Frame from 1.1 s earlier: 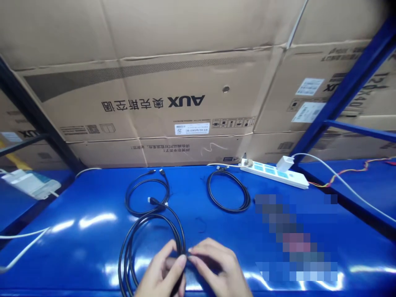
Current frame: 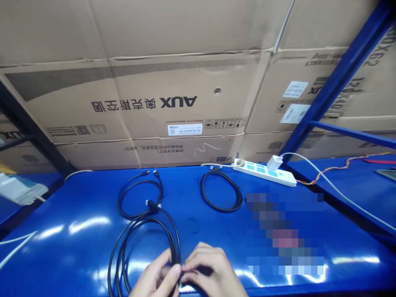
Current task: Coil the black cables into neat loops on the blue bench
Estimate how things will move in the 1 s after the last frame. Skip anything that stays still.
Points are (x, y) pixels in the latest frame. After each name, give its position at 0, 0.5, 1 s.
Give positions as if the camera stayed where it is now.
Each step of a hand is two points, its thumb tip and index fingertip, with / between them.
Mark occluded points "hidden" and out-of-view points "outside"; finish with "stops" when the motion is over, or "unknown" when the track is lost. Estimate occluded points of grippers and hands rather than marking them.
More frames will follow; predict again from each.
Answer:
right hand: (177, 272)/(179, 276) (184, 286)/(178, 266) (181, 259)/(184, 243)

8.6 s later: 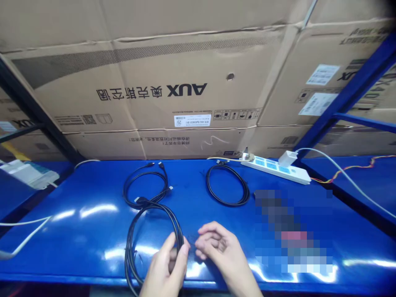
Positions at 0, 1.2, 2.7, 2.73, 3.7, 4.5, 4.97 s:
coiled black HDMI cable: (154, 250) (162, 252) (152, 247) (152, 247) (152, 248) (153, 246) (154, 243)
left hand: (189, 243)/(193, 243) (182, 238)/(187, 223) (188, 236)/(180, 250) (187, 237)/(180, 250) (190, 243)/(183, 250) (186, 240)/(183, 249) (187, 243)/(183, 252)
right hand: (193, 240)/(198, 236) (189, 242)/(190, 245) (180, 241)/(187, 245) (180, 241)/(187, 245) (180, 247)/(178, 252) (187, 241)/(183, 248) (185, 242)/(183, 245)

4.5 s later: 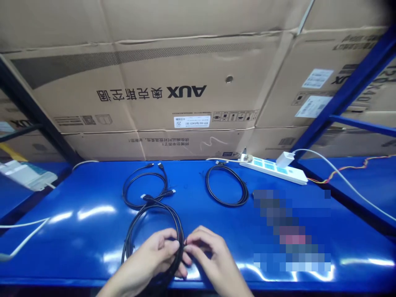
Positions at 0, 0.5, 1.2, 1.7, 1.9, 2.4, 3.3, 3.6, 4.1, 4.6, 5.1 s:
left hand: (186, 240)/(183, 250) (187, 244)/(183, 253) (187, 242)/(181, 257) (188, 244)/(186, 256) (189, 243)/(187, 254) (188, 244)/(191, 253) (183, 242)/(175, 246) (184, 242)/(177, 248) (183, 240)/(178, 244) (187, 245)/(179, 253) (190, 246)/(181, 252)
right hand: (187, 242)/(183, 249) (185, 243)/(183, 247) (186, 243)/(184, 252) (186, 236)/(187, 251) (190, 234)/(188, 241) (191, 258)/(180, 266) (178, 247)/(181, 252) (180, 253)/(184, 255) (178, 251)/(181, 254) (187, 252)/(181, 252) (185, 252)/(181, 256)

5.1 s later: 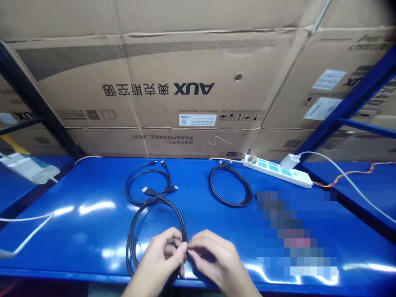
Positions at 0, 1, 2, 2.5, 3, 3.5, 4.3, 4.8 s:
left hand: (194, 244)/(185, 249) (193, 247)/(184, 251) (194, 243)/(185, 247) (192, 244)/(187, 251) (197, 244)/(187, 252) (194, 241)/(186, 252) (187, 243)/(187, 249) outside/(139, 286)
right hand: (188, 250)/(185, 254) (189, 246)/(187, 245) (191, 247)/(189, 243) (190, 252)/(191, 237) (191, 255)/(188, 247) (187, 249)/(188, 249) (190, 249)/(189, 252) outside/(159, 284)

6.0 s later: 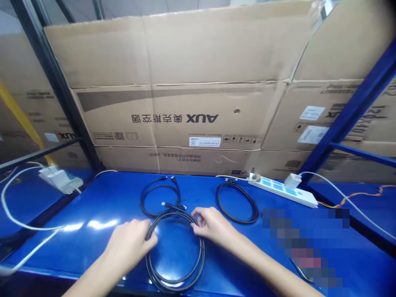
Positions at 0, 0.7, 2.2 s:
coiled black HDMI cable: (176, 250) (159, 198) (159, 198)
coiled black cable: (237, 202) (237, 202) (202, 247)
left hand: (151, 229)/(147, 238) (141, 193)/(139, 189) (227, 226)/(223, 237)
right hand: (192, 226)/(190, 220) (178, 188)/(179, 182) (237, 238)/(233, 244)

